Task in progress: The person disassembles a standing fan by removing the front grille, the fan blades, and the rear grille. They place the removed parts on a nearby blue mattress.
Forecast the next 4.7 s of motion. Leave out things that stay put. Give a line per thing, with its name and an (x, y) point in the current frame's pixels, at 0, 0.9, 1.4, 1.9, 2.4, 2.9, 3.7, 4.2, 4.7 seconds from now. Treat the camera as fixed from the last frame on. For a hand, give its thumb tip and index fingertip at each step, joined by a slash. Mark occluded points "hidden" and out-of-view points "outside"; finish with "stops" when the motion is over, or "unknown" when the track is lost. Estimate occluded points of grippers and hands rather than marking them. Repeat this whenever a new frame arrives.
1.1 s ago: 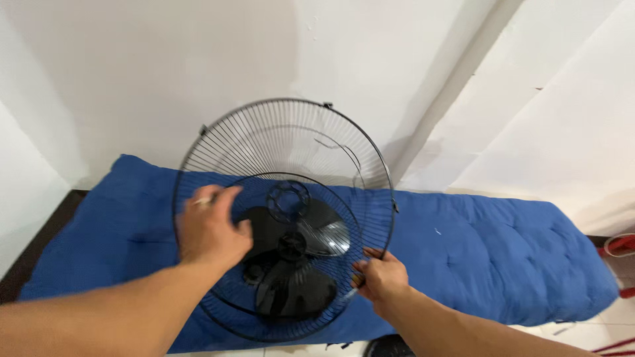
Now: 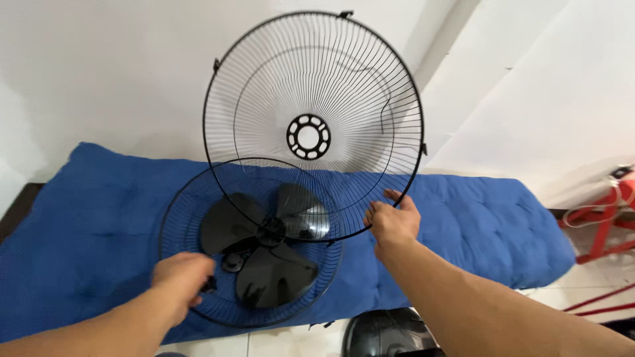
black wire rear fan grille with clips: (309, 136) (404, 85) outside outside outside outside outside outside outside
small black plastic fan nut: (207, 284) hidden hidden (233, 300) stops
left hand: (211, 268)/(210, 261) (236, 246)/(223, 255) outside unknown
right hand: (375, 204)/(384, 193) (501, 202)/(506, 188) (574, 154)/(570, 136) outside outside outside outside outside outside

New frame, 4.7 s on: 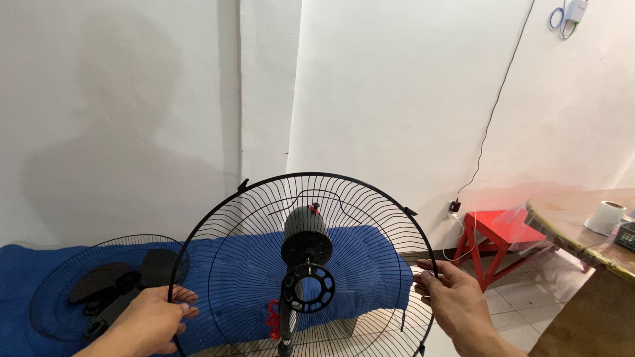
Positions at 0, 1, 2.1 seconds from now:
black wire rear fan grille with clips: (308, 288) (308, 251) (304, 245)
left hand: (189, 303)/(193, 302) (204, 272)/(212, 273) (207, 269)/(212, 269)
right hand: (425, 272)/(418, 267) (409, 237)/(404, 233) (397, 237)/(394, 234)

